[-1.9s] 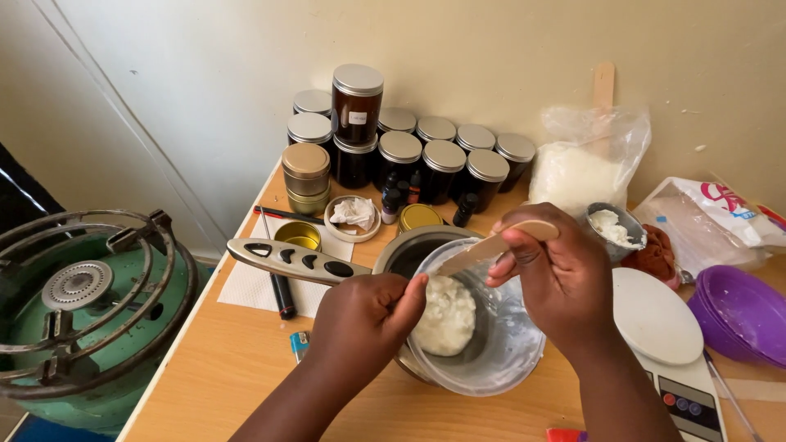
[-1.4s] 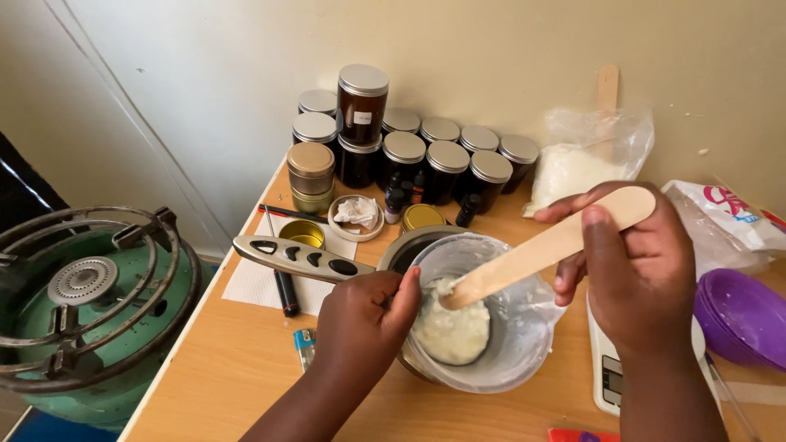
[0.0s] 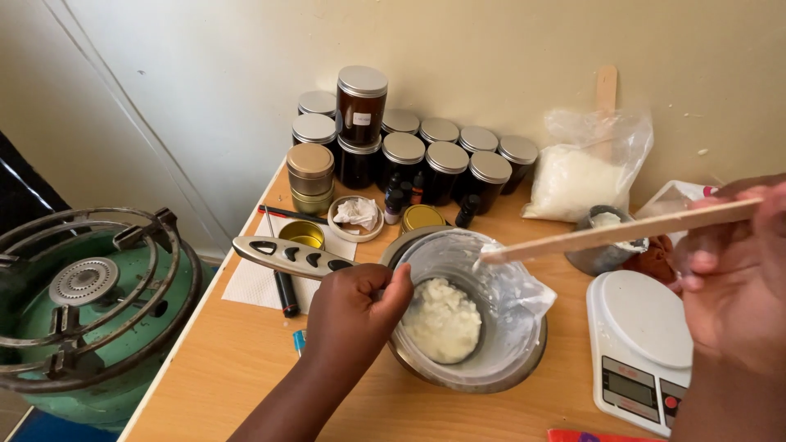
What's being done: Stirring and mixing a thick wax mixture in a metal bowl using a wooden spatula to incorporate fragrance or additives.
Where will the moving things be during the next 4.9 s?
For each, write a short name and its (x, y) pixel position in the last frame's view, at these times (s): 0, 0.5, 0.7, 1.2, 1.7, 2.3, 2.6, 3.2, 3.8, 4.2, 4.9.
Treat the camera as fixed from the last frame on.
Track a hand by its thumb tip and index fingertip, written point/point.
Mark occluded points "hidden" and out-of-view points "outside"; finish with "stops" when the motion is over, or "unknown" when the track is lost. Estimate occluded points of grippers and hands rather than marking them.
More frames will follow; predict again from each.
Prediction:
wooden stirring stick: (639, 228) (632, 242) (626, 240) (593, 269) (474, 287) (479, 267) (499, 283) (498, 248) (483, 275) (506, 265) (476, 272)
clear plastic jug of wax: (468, 304) (464, 301) (466, 302) (465, 303) (459, 307) (461, 303) (460, 301) (462, 303) (474, 315) (472, 312) (476, 319)
left hand: (405, 271)/(365, 308) (399, 266)/(362, 307) (401, 267)/(363, 309) (403, 271)/(367, 313) (408, 278)/(381, 318) (409, 277)/(379, 318) (406, 275)/(379, 316) (401, 268)/(370, 315) (418, 276)/(389, 324) (409, 273)/(381, 324) (423, 274)/(384, 324)
right hand: (783, 199)/(740, 204) (703, 220)/(668, 216) (692, 211)/(661, 214) (652, 245)/(620, 245) (460, 290)/(456, 300) (484, 256)/(464, 255) (491, 273)/(484, 278) (520, 234)/(504, 228) (502, 273)/(473, 270) (526, 235)/(512, 243) (495, 276)/(485, 280)

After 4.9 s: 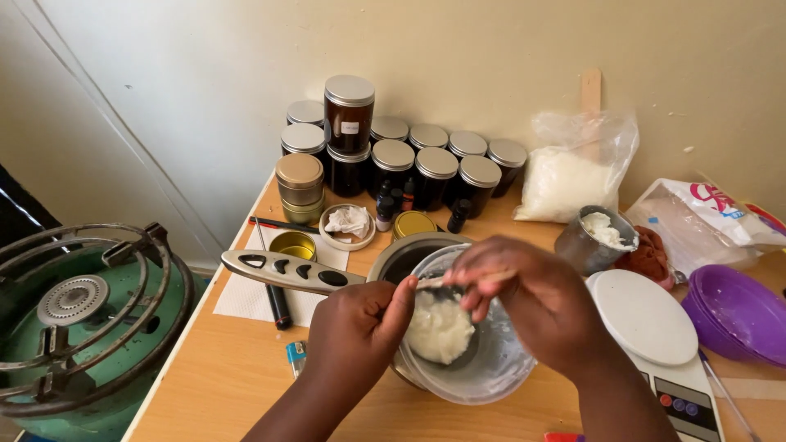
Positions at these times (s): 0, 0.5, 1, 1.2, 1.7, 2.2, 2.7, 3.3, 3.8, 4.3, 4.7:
wooden stirring stick: (464, 280) (513, 266) (489, 280) (475, 275) (517, 254) (634, 232) (619, 244) (640, 231) (543, 261) (594, 229) (633, 238)
clear plastic jug of wax: (468, 327) (468, 320) (460, 313) (458, 311) (461, 317) (463, 319) (458, 314) (458, 315) (458, 315) (462, 319) (457, 312)
left hand: (413, 283)/(376, 334) (404, 281)/(371, 333) (398, 280)/(371, 332) (394, 278)/(367, 328) (405, 285)/(363, 328) (410, 289)/(364, 331) (401, 283)/(363, 328) (400, 285)/(361, 327) (400, 282)/(361, 328) (406, 290)/(361, 325) (397, 278)/(353, 322)
right hand: (483, 283)/(473, 288) (557, 240)/(534, 231) (512, 259)/(496, 263) (520, 256)/(500, 260) (579, 208)/(556, 219) (746, 186)/(706, 198) (732, 197)/(692, 209) (775, 195)/(707, 207) (609, 223)/(579, 212) (661, 189)/(661, 191) (775, 214)/(744, 200)

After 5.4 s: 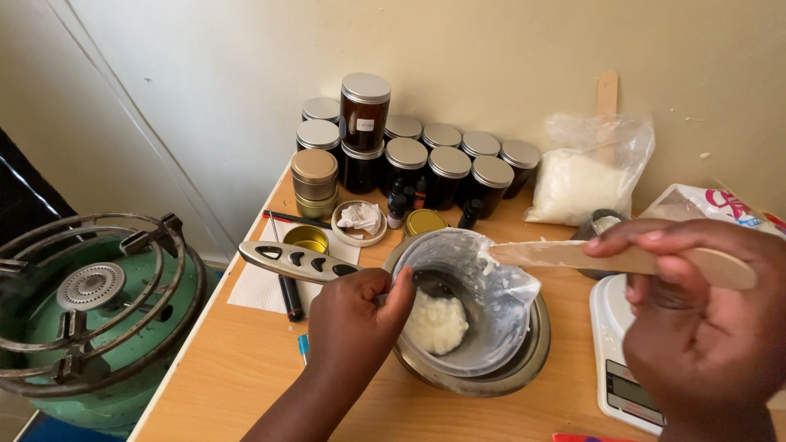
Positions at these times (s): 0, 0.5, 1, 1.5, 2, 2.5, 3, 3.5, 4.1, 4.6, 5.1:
wooden stirring stick: (614, 258) (627, 263) (513, 265) (552, 265) (575, 266) (546, 269) (500, 274) (503, 279) (472, 282) (477, 269) (479, 287)
right hand: (672, 244)/(660, 249) (710, 244)/(683, 266) (555, 269)/(534, 257) (591, 254)/(576, 245) (617, 250)/(599, 245) (572, 252)/(558, 240) (517, 284)/(494, 259) (523, 274)/(493, 273) (486, 266)/(466, 269) (485, 268)/(466, 260) (483, 294)/(458, 284)

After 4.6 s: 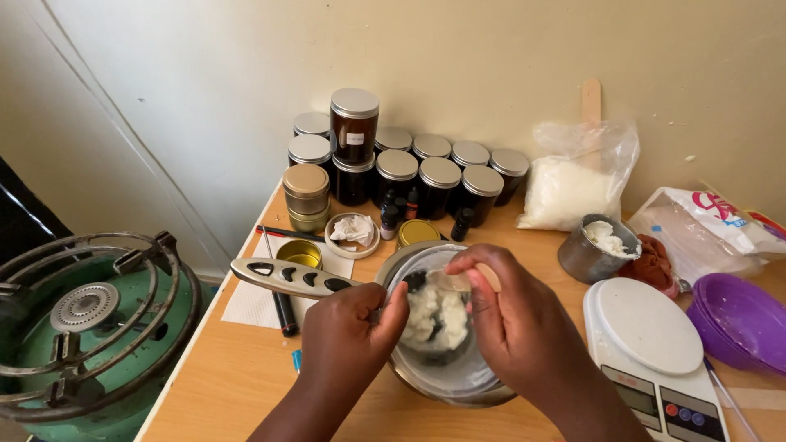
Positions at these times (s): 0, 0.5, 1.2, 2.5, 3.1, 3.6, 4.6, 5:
wooden stirring stick: (464, 281) (467, 299) (452, 294) (447, 319) (449, 327) (445, 316) (453, 313) (498, 292)
right hand: (472, 280)/(454, 272) (470, 306)/(446, 296) (465, 313)/(435, 287) (462, 305)/(438, 311) (460, 314)/(439, 320) (451, 315)/(429, 314) (457, 306)/(435, 292) (527, 290)/(505, 278)

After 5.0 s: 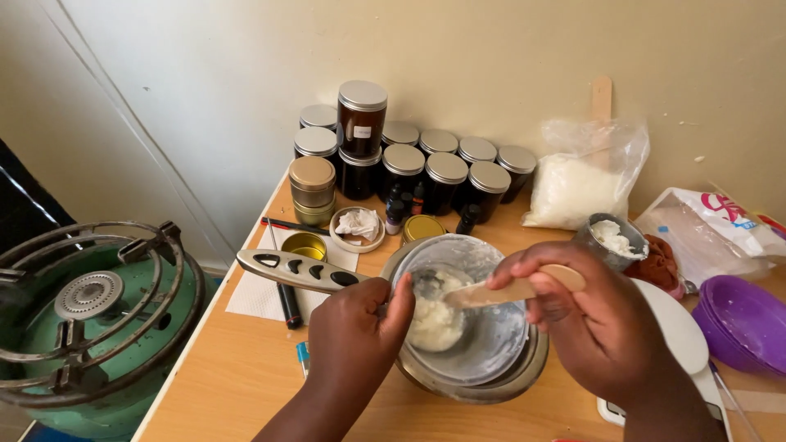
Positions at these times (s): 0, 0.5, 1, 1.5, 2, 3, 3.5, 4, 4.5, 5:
wooden stirring stick: (510, 289) (508, 289) (527, 273) (470, 288) (467, 295) (469, 295) (486, 289) (482, 299) (477, 322) (468, 322)
right hand: (539, 287)/(517, 275) (527, 266)/(518, 265) (537, 268)/(544, 254) (464, 293)/(456, 290) (461, 309)/(437, 291) (483, 308)/(452, 285) (500, 296)/(467, 284) (484, 301)/(465, 297) (476, 326)/(453, 330) (463, 330)/(440, 327)

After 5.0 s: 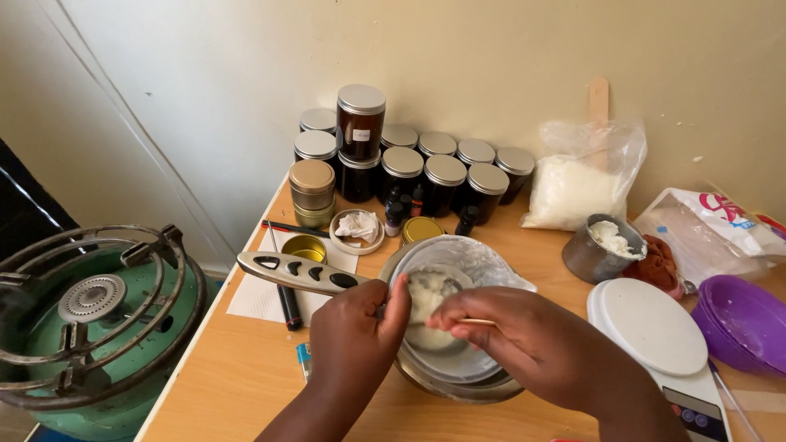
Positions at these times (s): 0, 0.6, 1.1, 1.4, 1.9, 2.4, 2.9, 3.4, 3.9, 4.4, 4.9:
wooden stirring stick: (467, 322) (460, 324) (489, 305) (424, 351) stops
crumpled white tissue: (357, 226) (357, 226) (357, 226) (357, 226) (354, 224) (348, 210) (546, 151) (686, 285) (634, 337) (596, 327) (638, 301)
right hand: (460, 329)/(438, 327) (450, 332)/(430, 326) (492, 312)/(467, 299) (583, 204)/(528, 237) (359, 223)/(360, 219) (367, 211)/(363, 210) (555, 164)/(578, 157) (666, 277)/(661, 265) (602, 319)/(603, 327) (588, 313)/(562, 286) (627, 297)/(616, 297)

